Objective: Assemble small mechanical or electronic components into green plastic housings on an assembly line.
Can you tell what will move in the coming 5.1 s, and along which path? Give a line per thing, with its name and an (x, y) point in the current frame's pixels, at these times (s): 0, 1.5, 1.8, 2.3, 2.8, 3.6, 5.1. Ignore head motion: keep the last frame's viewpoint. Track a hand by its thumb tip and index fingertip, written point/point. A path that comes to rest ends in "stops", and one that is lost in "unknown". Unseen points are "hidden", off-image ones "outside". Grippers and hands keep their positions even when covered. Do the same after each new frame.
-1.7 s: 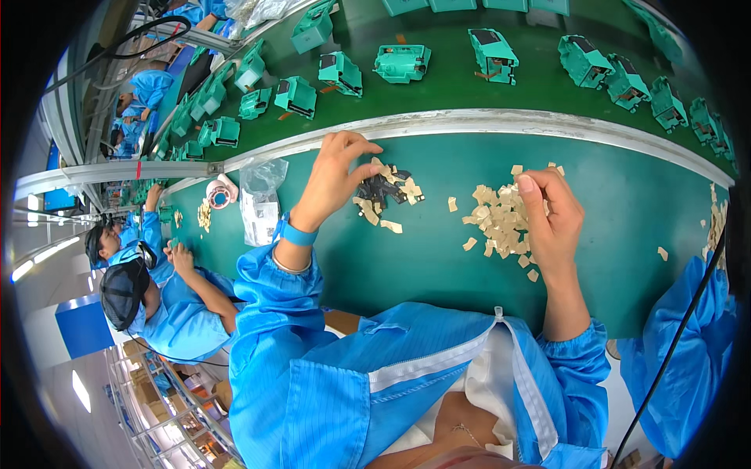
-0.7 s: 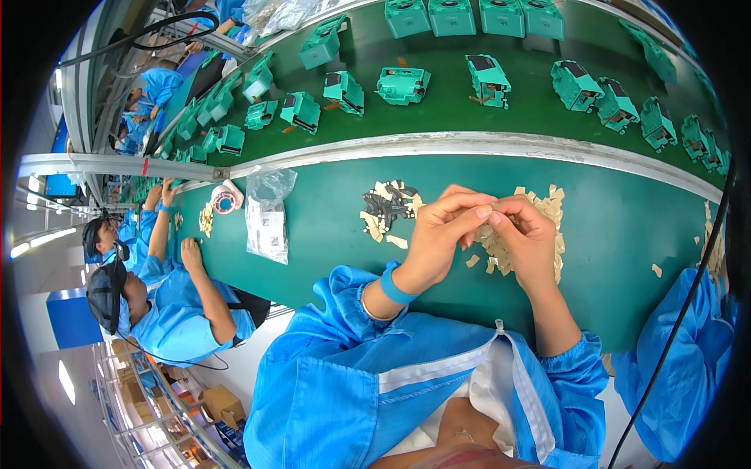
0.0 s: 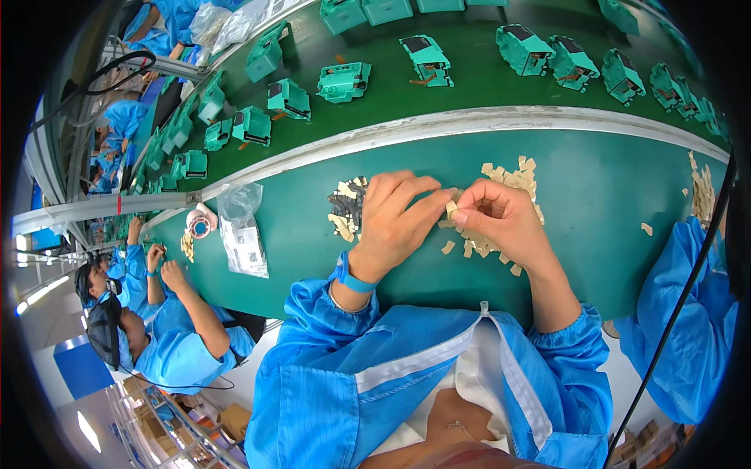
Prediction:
green plastic housing: (427, 61) (427, 61) (427, 61) (427, 61) (427, 61) (427, 61) (485, 154)
small black flex cable: (452, 208) (466, 210) (466, 201) (473, 203) (475, 209) (523, 177) (533, 185)
left hand: (433, 203)/(446, 193) (458, 213)/(461, 207) (446, 201)/(452, 188) (464, 208)/(466, 198) (465, 211)/(472, 209) (422, 192)/(434, 152) (490, 177)/(456, 130)
right hand: (457, 213)/(459, 210) (478, 218)/(474, 209) (481, 223)/(496, 213) (482, 215)/(480, 201) (489, 222)/(483, 207) (523, 181)/(536, 173) (522, 191)/(534, 179)

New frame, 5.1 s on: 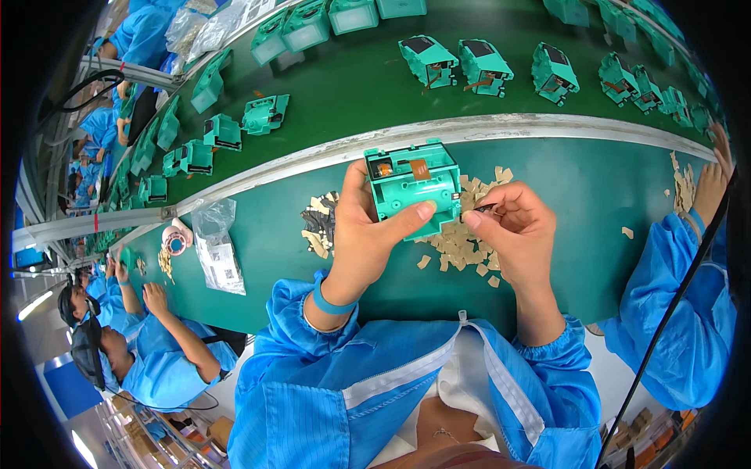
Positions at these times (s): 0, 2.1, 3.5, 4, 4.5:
green plastic housing: (413, 188) (468, 185) (496, 173) (517, 184) (516, 184)
small black flex cable: (482, 209) (512, 205) (515, 211) stops
left hand: (430, 205)/(397, 154) (472, 202)/(433, 151) (482, 193)/(445, 125) (467, 193)/(480, 160) (463, 187)/(486, 163)
right hand: (469, 215)/(483, 203) (500, 212)/(512, 198) (520, 229)/(555, 191) (528, 221)/(542, 213) (527, 218)/(541, 210)

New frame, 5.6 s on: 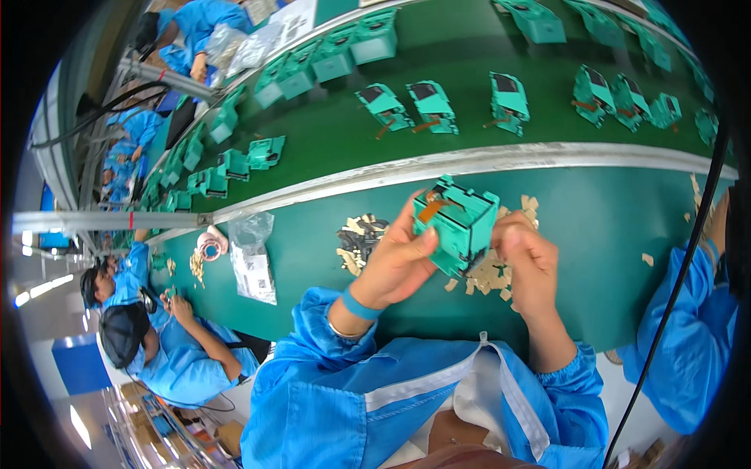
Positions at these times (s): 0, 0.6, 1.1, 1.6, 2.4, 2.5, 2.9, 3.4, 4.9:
green plastic housing: (455, 225) (314, 122) stops
small black flex cable: hidden hidden (373, 221) (400, 234) (477, 227) (472, 243) (484, 246) (492, 245) (502, 243)
left hand: (425, 221)/(431, 180) (316, 132)/(298, 128) (373, 224)/(372, 211) (397, 238)/(389, 195) (463, 243)/(471, 238) (460, 246)/(471, 234) (471, 249)/(478, 237) (479, 249)/(484, 238) (495, 250)/(498, 242)
right hand: (506, 234)/(486, 233) (537, 204)/(515, 202) (524, 213)/(511, 211) (489, 239)/(484, 227) (484, 238)/(482, 223) (481, 242)/(480, 228) (490, 246)/(490, 240) (497, 255)/(502, 250) (513, 254)/(511, 244)

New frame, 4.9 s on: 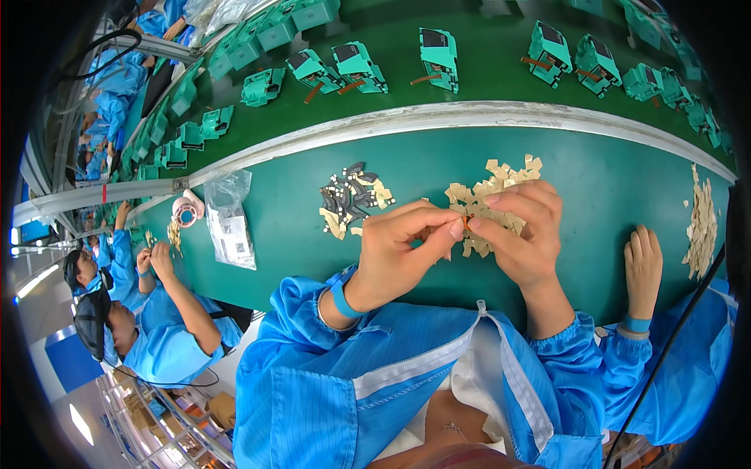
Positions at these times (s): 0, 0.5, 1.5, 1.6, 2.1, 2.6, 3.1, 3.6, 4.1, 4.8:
green plastic housing: (439, 60) (439, 60) (439, 60) (419, 64) (446, 165) (458, 169) (459, 176) (467, 179) (474, 182) (475, 178)
small black flex cable: (467, 219) (465, 223) (515, 186) (514, 184) (526, 184) (544, 147) (523, 144) (521, 158) (533, 181) (539, 141)
left hand: (457, 227)/(462, 217) (448, 215)/(459, 219) (386, 66)/(414, 41) (398, 67)/(436, 48) (412, 141)/(435, 140) (475, 196)/(445, 149) (476, 202)/(445, 159) (485, 212)/(450, 165) (494, 216)/(451, 167) (488, 211)/(450, 161)
right hand: (480, 232)/(477, 222) (476, 230)/(478, 222) (510, 194)/(523, 188) (510, 192)/(522, 186) (516, 187)/(532, 178) (512, 191)/(545, 142) (502, 200)/(533, 145) (510, 202)/(535, 161) (514, 205)/(542, 176) (520, 201)/(548, 161)

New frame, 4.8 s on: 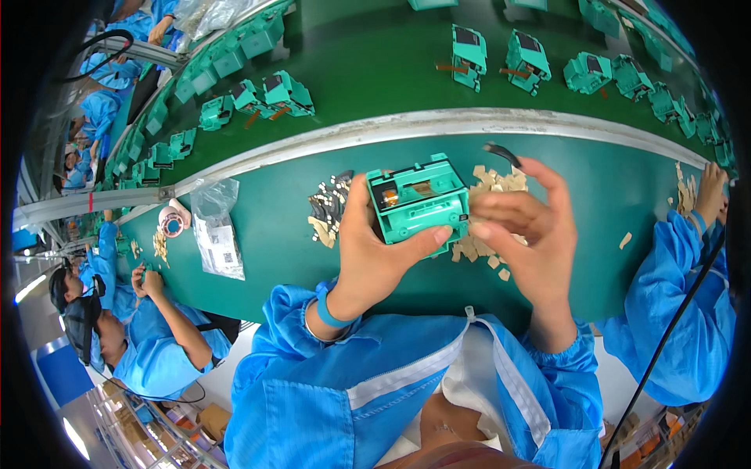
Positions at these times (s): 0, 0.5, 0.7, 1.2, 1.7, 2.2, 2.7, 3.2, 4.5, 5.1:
green plastic housing: (419, 203) (419, 196) (420, 195) (424, 193) (428, 191) (437, 199) (440, 191) (456, 194) (484, 196) (486, 187)
small black flex cable: (503, 154) (491, 216) (492, 213) (497, 213) (494, 213) (491, 216) (478, 227) (474, 229) (485, 228) (486, 215)
right hand: (482, 218)/(514, 175) (482, 227)/(499, 211) (481, 222)/(499, 206) (484, 219)/(503, 206) (482, 219)/(501, 206) (503, 211)/(499, 190) (484, 230)/(501, 218) (483, 226)/(496, 217) (512, 227)/(506, 215) (535, 201)/(515, 212)

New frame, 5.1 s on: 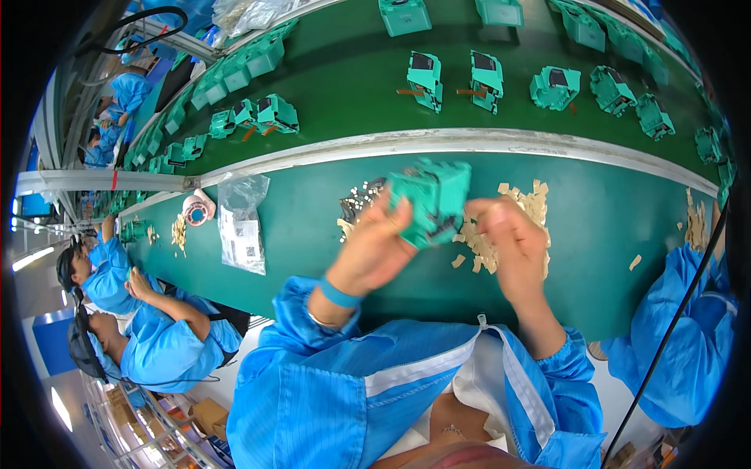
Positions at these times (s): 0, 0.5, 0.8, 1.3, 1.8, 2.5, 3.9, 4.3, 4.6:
green plastic housing: (429, 202) (346, 77) stops
small black flex cable: hidden hidden hidden (376, 188) (471, 237) (494, 237) (517, 240) (528, 234) (528, 233)
left hand: (400, 196)/(421, 171) (339, 94)/(315, 86) (384, 188)/(379, 176) (373, 190)/(377, 171) (446, 241)/(461, 237) (479, 243)/(484, 236) (504, 246)/(503, 234) (502, 238)/(510, 227) (511, 243)/(513, 232)
right hand: (486, 216)/(471, 226) (541, 186)/(523, 184) (532, 190)/(519, 189) (501, 205)/(495, 202) (484, 228)/(470, 240) (496, 237)/(499, 227) (519, 256)/(527, 238) (535, 245)/(558, 226) (531, 250)/(534, 236)

